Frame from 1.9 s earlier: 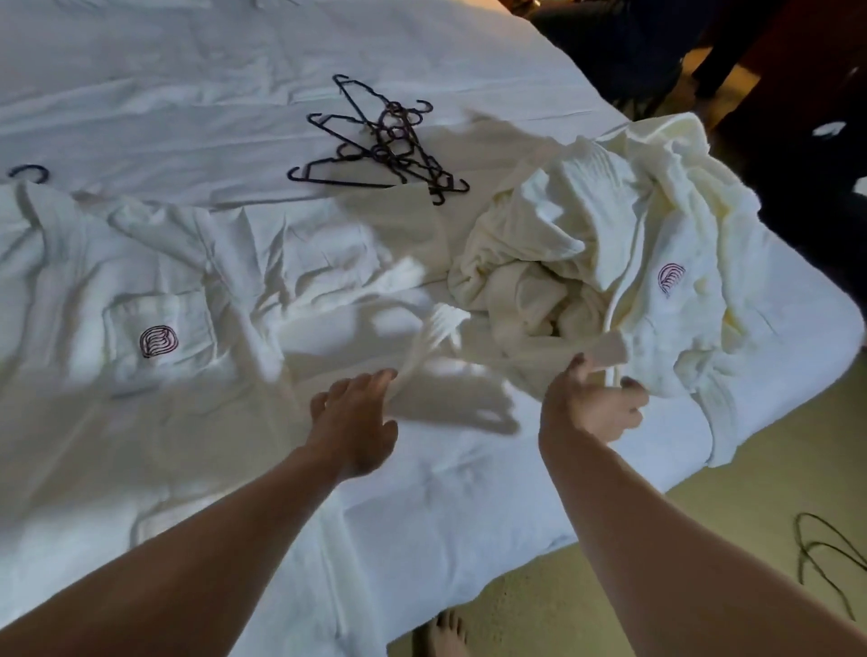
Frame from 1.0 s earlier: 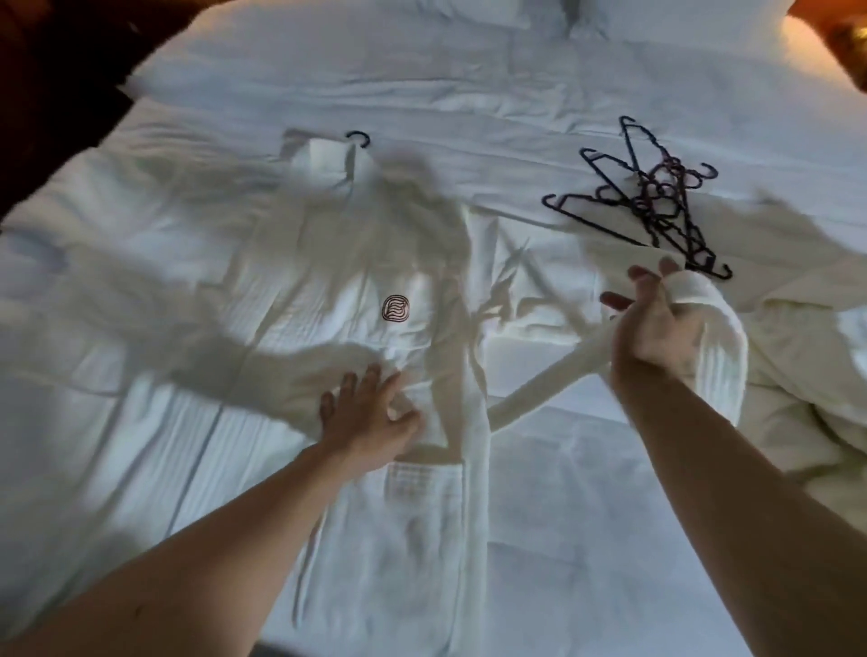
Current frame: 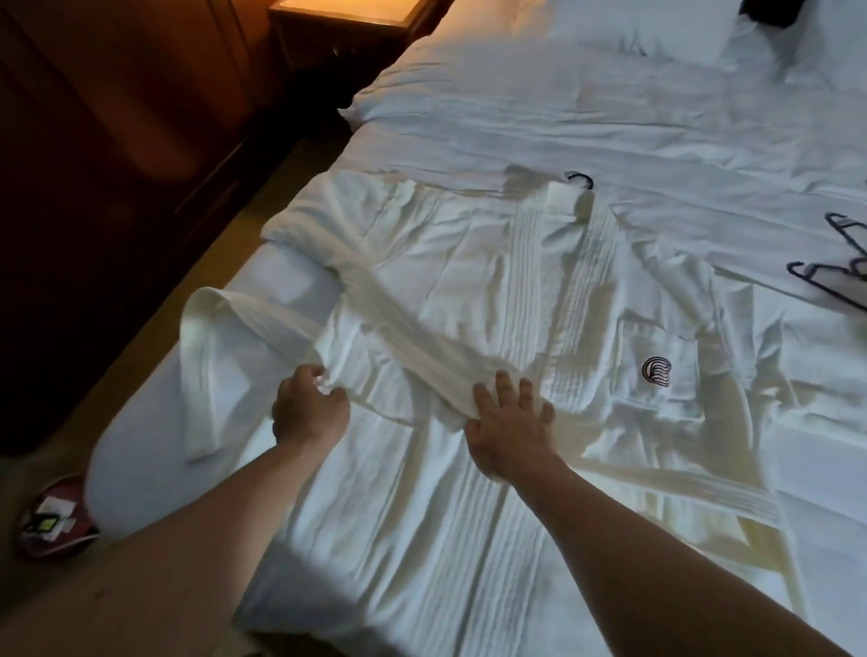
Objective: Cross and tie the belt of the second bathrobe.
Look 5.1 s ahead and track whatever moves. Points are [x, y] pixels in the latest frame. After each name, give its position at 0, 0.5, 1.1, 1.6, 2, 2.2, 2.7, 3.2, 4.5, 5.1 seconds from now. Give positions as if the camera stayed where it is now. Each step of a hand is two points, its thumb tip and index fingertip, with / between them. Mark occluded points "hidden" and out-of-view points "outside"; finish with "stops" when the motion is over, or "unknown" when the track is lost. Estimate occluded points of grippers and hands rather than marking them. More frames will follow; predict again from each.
white bathrobe belt: [569, 467] [553, 464] [335, 213] outside outside [733, 219] [492, 399] [507, 402] [484, 399] [532, 419]
left hand: [334, 391]/[325, 375] [319, 308]/[316, 326] [382, 9]/[382, 36] outside outside outside/[387, 70] [285, 378]/[285, 372] [324, 364]/[333, 340] [340, 372]/[357, 326] [371, 386]/[372, 369]
right hand: [473, 414]/[479, 378] [467, 418]/[476, 382] [707, 233]/[719, 217] unknown

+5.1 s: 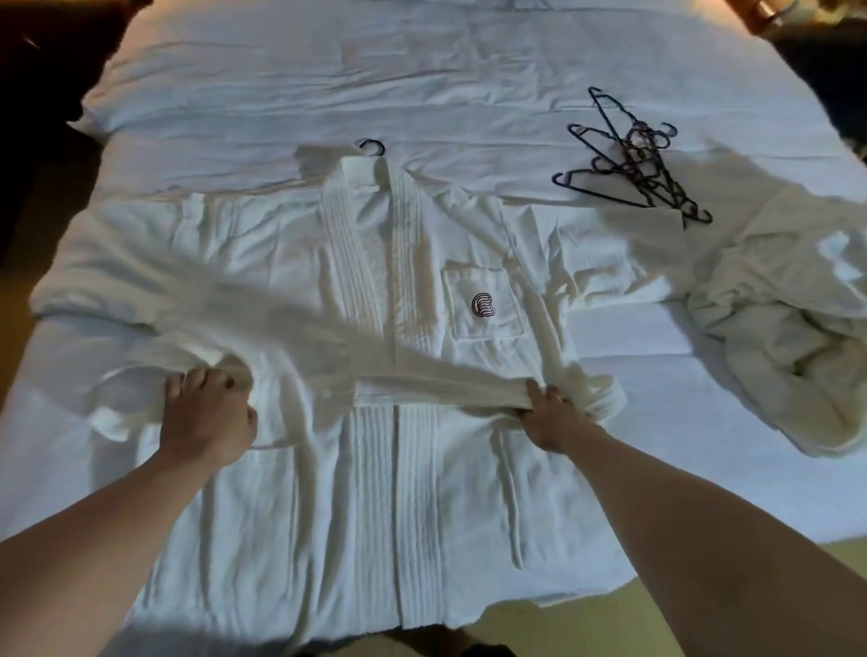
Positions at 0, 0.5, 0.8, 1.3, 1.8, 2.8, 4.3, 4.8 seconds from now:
white bathrobe belt: [393, 390] [138, 252] outside [376, 41] [411, 208] [359, 340] [392, 402] [398, 405]
left hand: [236, 426]/[230, 409] [197, 172]/[200, 184] outside outside/[331, 69] [404, 240]/[396, 256] [293, 307]/[297, 325] [312, 383]/[315, 374] [398, 363]/[398, 378]
right hand: [515, 405]/[534, 384] [580, 184]/[574, 176] outside [461, 152]/[448, 188] [438, 103]/[416, 179] [418, 336]/[392, 349] [472, 365]/[462, 383] [385, 345]/[383, 375]

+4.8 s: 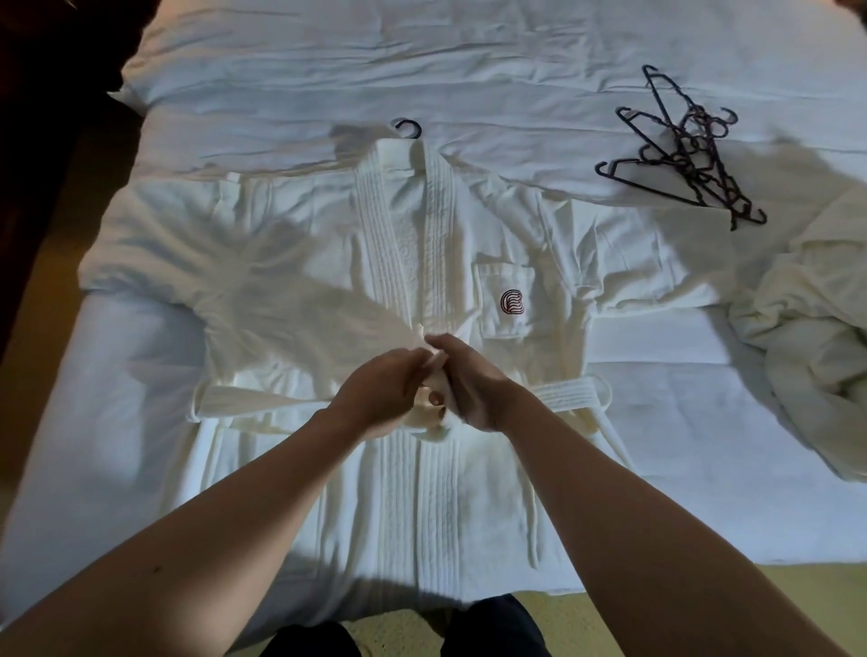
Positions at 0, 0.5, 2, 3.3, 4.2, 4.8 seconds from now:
white bathrobe with red logo: [413, 373] [413, 373] [413, 373] [413, 373] [413, 373] [479, 292]
white bathrobe belt: [427, 406] [415, 396] [420, 374] [426, 392] [426, 392] hidden
left hand: [429, 364]/[428, 378] [401, 379]/[403, 373] [231, 399]/[208, 407] [356, 431]/[347, 380] [570, 291]/[561, 267] [585, 210]/[575, 202]
right hand: [417, 346]/[414, 375] [422, 382]/[423, 381] [571, 383]/[587, 391] [566, 441]/[578, 404] [647, 293]/[651, 274] [672, 224]/[678, 214]

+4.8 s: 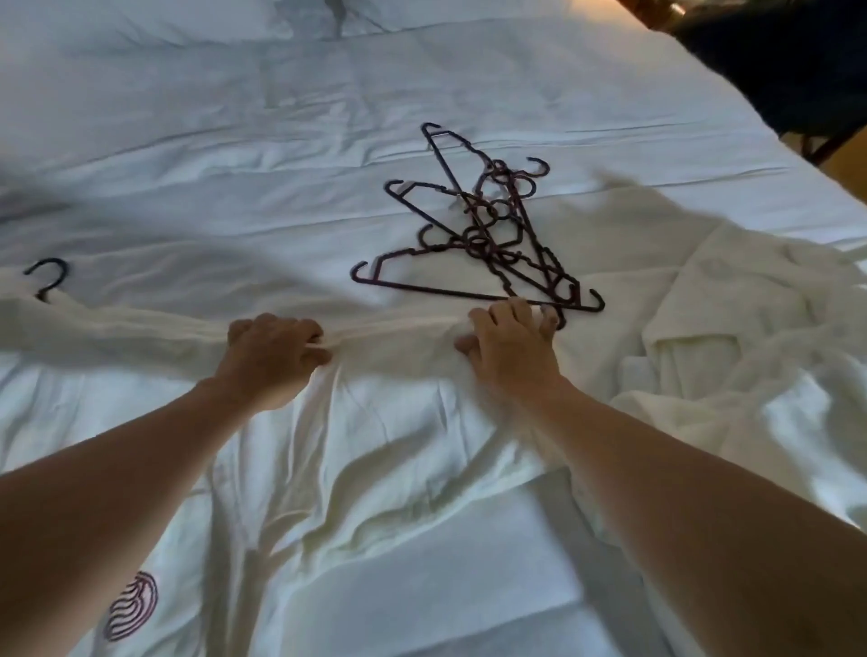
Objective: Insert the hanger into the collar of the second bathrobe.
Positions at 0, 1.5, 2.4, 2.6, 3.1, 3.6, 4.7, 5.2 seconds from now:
white bathrobe with red logo: [135, 542] [66, 559] outside outside outside outside [8, 651] [8, 651]
dark plastic hanger: [474, 271] [456, 181] [57, 343] [19, 353] outside outside outside outside
left hand: [325, 347]/[318, 333] [241, 336]/[244, 325] outside outside outside outside [15, 425]/outside outside/[194, 638]
right hand: [463, 342]/[474, 321] [512, 208]/[515, 209] [138, 311]/[142, 336] [100, 319]/[111, 345] [43, 381]/[28, 392] [89, 355]/[48, 372] [98, 409]/[120, 345] outside

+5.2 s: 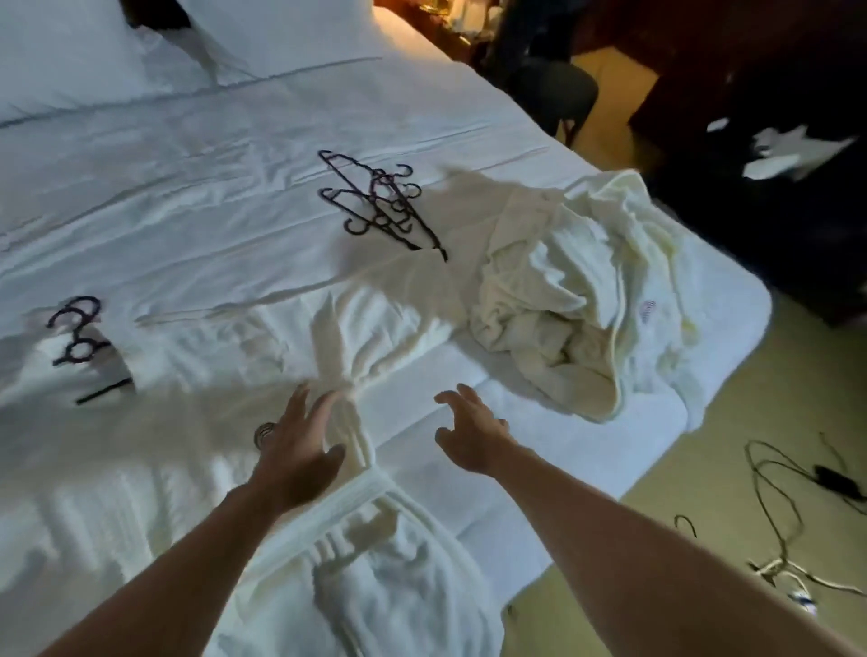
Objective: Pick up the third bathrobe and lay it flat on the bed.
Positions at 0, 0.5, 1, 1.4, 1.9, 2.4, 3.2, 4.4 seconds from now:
white bathrobe with red logo: [603, 291] [603, 291] [603, 291] [547, 311] [567, 305] [640, 312] [791, 393] [851, 464]
left hand: [342, 447]/[336, 397] [601, 501]/[591, 448] [719, 441]/[696, 399] [647, 350]/[633, 341] [700, 291]/[720, 283] outside outside unknown
right hand: [442, 430]/[438, 398] [736, 537]/[709, 506] [812, 475]/[785, 445] [764, 404]/[742, 386] [768, 376]/[745, 367] outside outside unknown

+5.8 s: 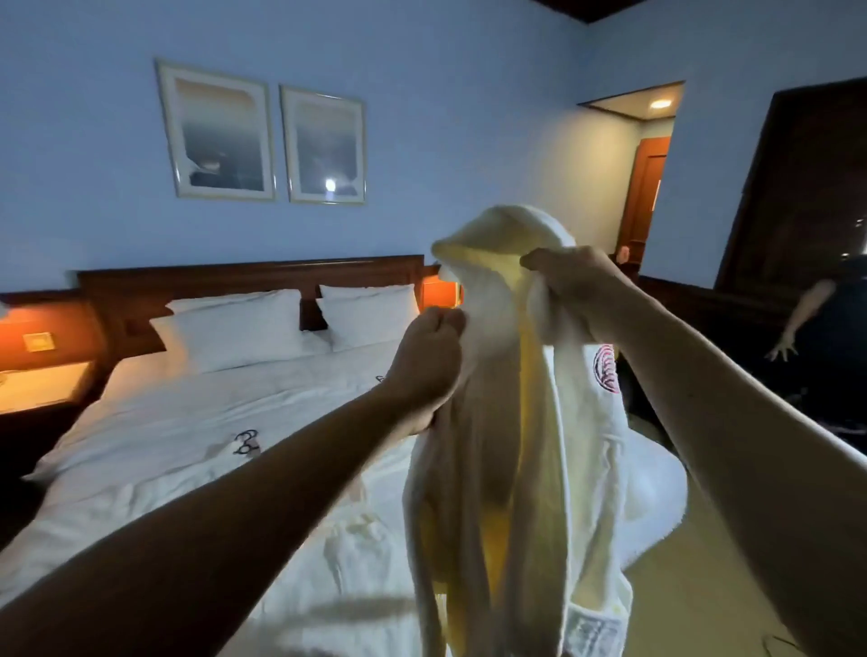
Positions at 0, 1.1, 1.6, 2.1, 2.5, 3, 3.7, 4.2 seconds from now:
white bathrobe with red logo: [515, 454] outside [19, 614] [9, 612] [30, 590] [34, 595] [156, 561] [61, 639]
left hand: [457, 314]/[471, 335] outside outside outside outside outside outside/[16, 508] [18, 361]/[44, 383]
right hand: [521, 261]/[534, 271] [228, 314]/[227, 317] outside/[26, 318] [45, 466]/[73, 449] [79, 363]/[77, 342] [104, 311]/[73, 327] [210, 270]/[188, 285] [22, 461]/[86, 432]

